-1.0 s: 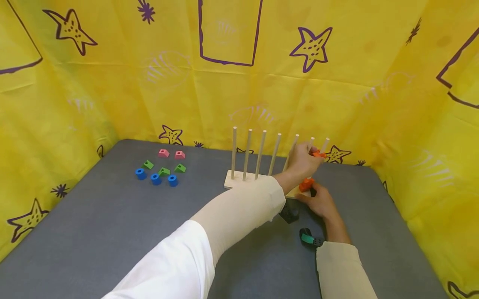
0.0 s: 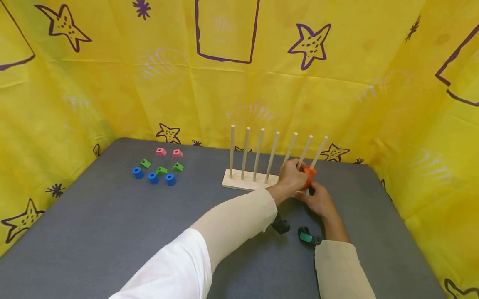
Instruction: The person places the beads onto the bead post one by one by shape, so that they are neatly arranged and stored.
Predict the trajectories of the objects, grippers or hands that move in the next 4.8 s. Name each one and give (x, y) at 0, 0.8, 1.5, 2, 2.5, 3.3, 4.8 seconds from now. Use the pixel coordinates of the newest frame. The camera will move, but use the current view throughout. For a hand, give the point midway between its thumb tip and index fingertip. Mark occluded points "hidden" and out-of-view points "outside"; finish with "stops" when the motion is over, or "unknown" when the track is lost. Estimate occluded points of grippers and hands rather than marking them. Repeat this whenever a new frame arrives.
left hand: (306, 173) (304, 174) (290, 178) (263, 173) (226, 164) (151, 154) (131, 169)

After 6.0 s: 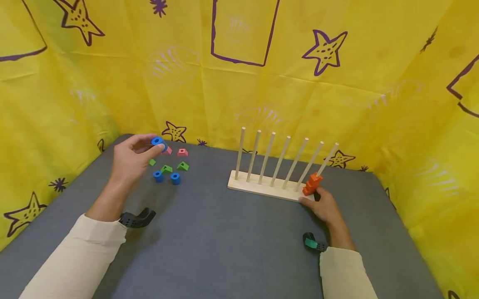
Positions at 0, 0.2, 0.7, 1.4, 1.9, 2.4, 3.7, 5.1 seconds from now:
round blue bead: (158, 144) (166, 139) (195, 126) (255, 118) (284, 122) (305, 128) (304, 143) (289, 173)
left hand: (155, 141) (164, 137) (194, 124) (256, 119) (287, 124) (308, 129) (306, 141) (289, 172)

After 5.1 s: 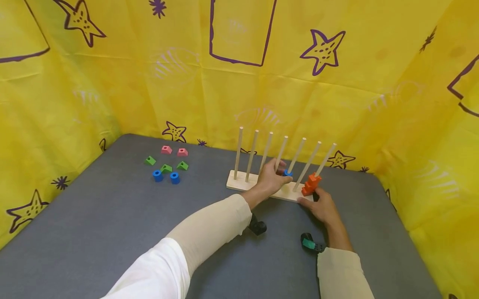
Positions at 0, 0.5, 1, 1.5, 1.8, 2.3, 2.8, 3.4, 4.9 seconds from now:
round blue bead: (287, 174) (285, 180) (284, 186) stops
left hand: (288, 172) (285, 178) (281, 180) (272, 185) (264, 186) (232, 179) (189, 170) (155, 164) (153, 172)

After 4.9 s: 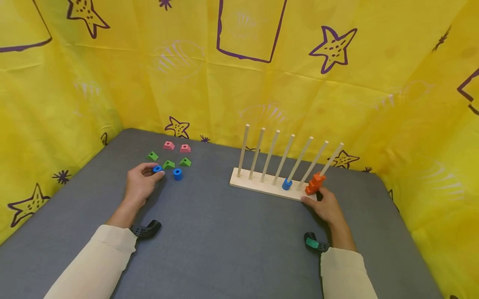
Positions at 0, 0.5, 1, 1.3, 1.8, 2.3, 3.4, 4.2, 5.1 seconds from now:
round blue bead: (157, 169) (166, 158) (178, 152) (190, 148) (223, 140) (262, 130) (309, 127) (315, 131) (306, 148)
left hand: (156, 169) (166, 156) (179, 150) (190, 147) (224, 140) (263, 130) (312, 127) (318, 131) (305, 141)

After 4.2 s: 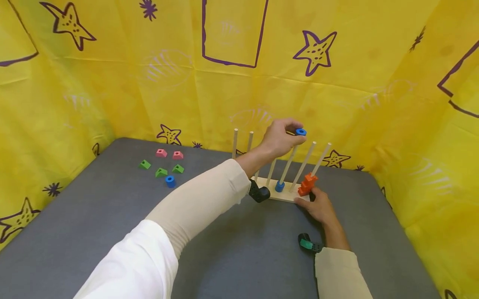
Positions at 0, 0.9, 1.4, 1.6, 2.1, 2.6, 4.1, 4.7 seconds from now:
round blue bead: (301, 133) (293, 150) (289, 162) (286, 169) (283, 176) (282, 178) stops
left hand: (304, 133) (293, 143) (289, 157) (286, 163) (283, 171) (281, 174) (271, 179) (249, 177)

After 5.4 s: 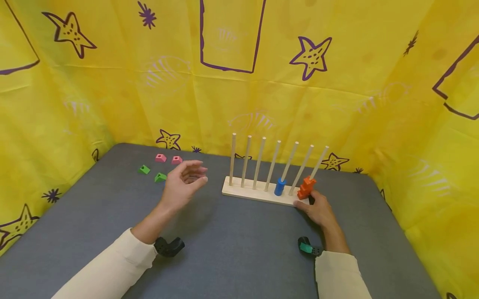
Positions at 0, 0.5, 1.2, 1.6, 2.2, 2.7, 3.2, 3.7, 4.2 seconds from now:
round blue bead: (170, 186) (170, 186) (169, 185) (170, 185) (181, 172) (202, 155) (230, 142) (260, 131) (287, 131)
left hand: (201, 171) (168, 166) (165, 182) (168, 185) (180, 172) (202, 155) (231, 143) (262, 132) (289, 131)

